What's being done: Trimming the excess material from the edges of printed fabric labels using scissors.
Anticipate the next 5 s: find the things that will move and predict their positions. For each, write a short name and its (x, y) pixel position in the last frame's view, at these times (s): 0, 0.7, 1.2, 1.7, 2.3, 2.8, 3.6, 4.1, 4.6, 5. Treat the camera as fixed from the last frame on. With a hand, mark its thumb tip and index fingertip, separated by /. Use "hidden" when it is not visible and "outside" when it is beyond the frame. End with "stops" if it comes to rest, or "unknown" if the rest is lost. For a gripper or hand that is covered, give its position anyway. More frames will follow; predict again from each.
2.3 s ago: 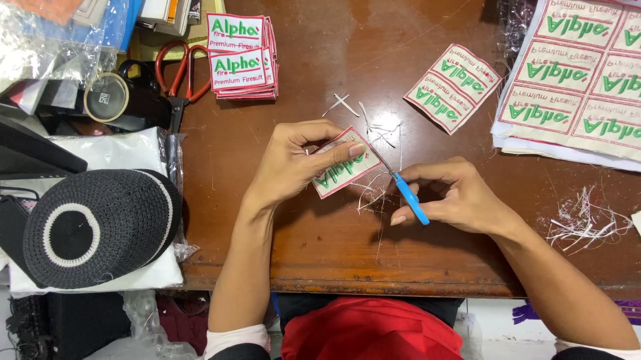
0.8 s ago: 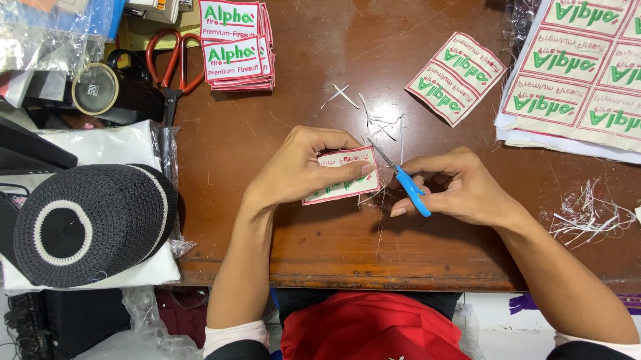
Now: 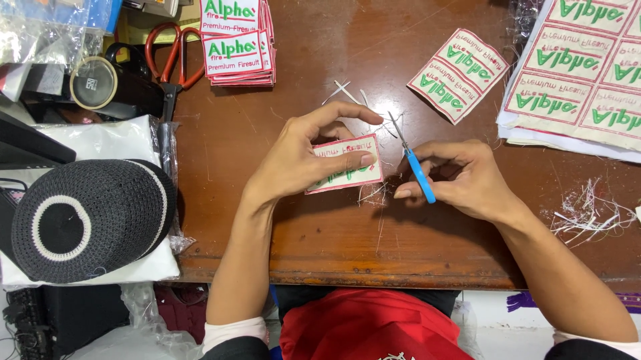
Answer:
small blue-handled scissors: (412, 157) (412, 167) (407, 177) (406, 176) (419, 153) (410, 159) (411, 157) (405, 171) (403, 166) (403, 165)
single red-bordered Alpha fabric label: (344, 164) (344, 165) (337, 169) (336, 169) (346, 156) (360, 146) (372, 135) (338, 99) stops
left hand: (375, 161)/(379, 116) (373, 164)/(374, 139) (366, 156)/(375, 149) (366, 155)/(373, 150) (362, 134)/(361, 121) (361, 124)/(352, 107) (398, 157)/(388, 140) (378, 137)/(359, 117) stops
right hand: (398, 196)/(400, 176) (406, 206)/(406, 182) (406, 217)/(401, 191) (405, 216)/(401, 192) (405, 193)/(404, 172) (391, 200)/(394, 177) (391, 193)/(396, 172) (392, 212)/(396, 189) (394, 203)/(397, 184) (392, 200)/(395, 181)

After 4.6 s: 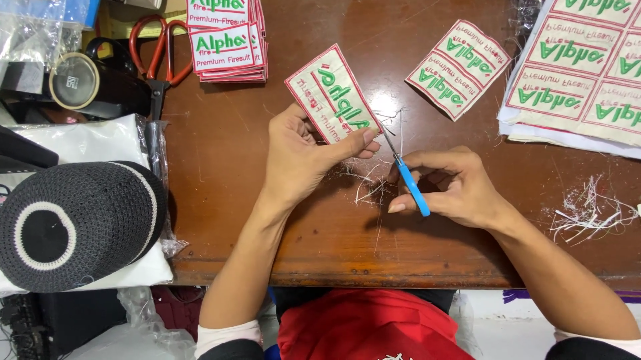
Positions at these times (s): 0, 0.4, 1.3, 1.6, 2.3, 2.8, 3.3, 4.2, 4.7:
single red-bordered Alpha fabric label: (334, 97) (331, 96) (330, 95) (329, 95) (330, 97) (331, 99) (332, 99) (334, 104) (337, 109)

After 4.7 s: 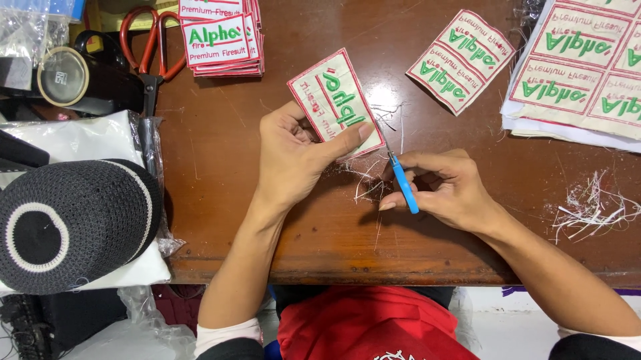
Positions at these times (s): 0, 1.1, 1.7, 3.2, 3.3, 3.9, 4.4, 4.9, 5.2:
single red-bordered Alpha fabric label: (335, 105) (341, 109) (348, 114) (351, 123) (350, 122) (354, 126) (354, 126) (356, 132) (356, 133)
left hand: (373, 132)/(352, 108) (380, 135)/(360, 107) (386, 139)/(365, 114) (381, 126)/(367, 113) (381, 127)/(367, 114) (384, 130)/(370, 117) (376, 122)/(364, 113) stops

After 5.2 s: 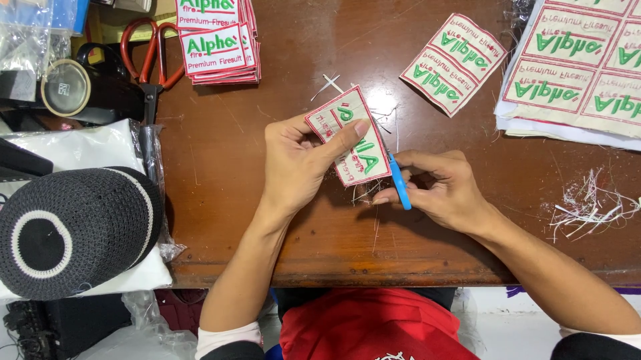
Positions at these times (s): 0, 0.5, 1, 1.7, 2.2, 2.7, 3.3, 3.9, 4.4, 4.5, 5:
single red-bordered Alpha fabric label: (350, 136) (351, 138) (352, 138) (356, 141) (353, 142) (356, 145) (360, 148) (362, 148) (360, 156) stops
left hand: (368, 126)/(359, 116) (372, 128)/(362, 115) (372, 129)/(364, 115) (377, 134)/(368, 120) (366, 126)/(359, 118) (368, 129)/(362, 125) (373, 132)/(368, 125) (375, 130)/(371, 125) (375, 125)/(367, 112) (380, 128)/(374, 115) (379, 127)/(373, 114)

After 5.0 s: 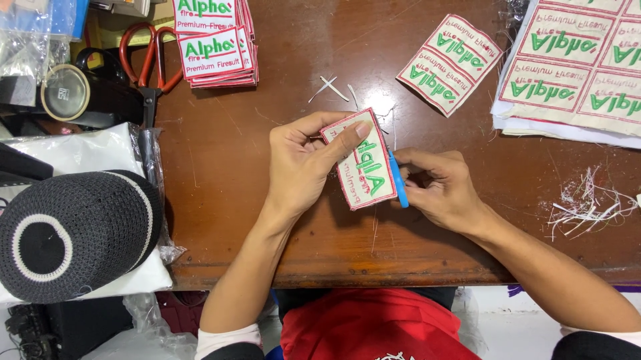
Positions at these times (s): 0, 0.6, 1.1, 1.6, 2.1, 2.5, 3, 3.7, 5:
left hand: (376, 128)/(369, 115) (379, 130)/(375, 119) (381, 133)/(376, 121) (384, 137)/(380, 124) (374, 131)/(370, 118) (374, 130)/(371, 119) (374, 130)/(370, 117) (379, 131)/(374, 120) (373, 125)/(369, 115)

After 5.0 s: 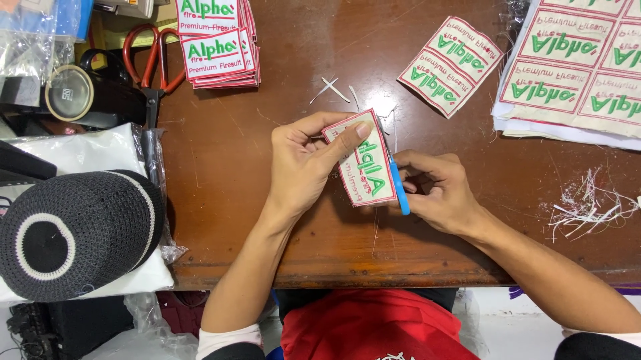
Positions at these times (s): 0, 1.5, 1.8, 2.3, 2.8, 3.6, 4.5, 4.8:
small blue-handled scissors: (393, 166) (444, 140) (454, 136) (491, 89) (480, 89) (431, 125) (434, 124) (440, 119)
single red-bordered Alpha fabric label: (361, 158) (379, 142) (390, 128) (386, 120) (397, 126) (367, 162) (367, 162) (368, 155)
left hand: (373, 126)/(370, 116) (377, 147)/(382, 132) (364, 145)/(372, 145) (353, 143)/(373, 144) (362, 153)/(375, 156) (379, 131)/(379, 128) (380, 138)/(378, 131) (336, 96)/(362, 105)
right hand: (375, 196)/(381, 178) (415, 141)/(432, 128) (423, 134)/(444, 126) (438, 117)/(451, 100) (430, 121)/(448, 101) (399, 150)/(412, 125) (401, 153)/(415, 128) (403, 149)/(419, 126)

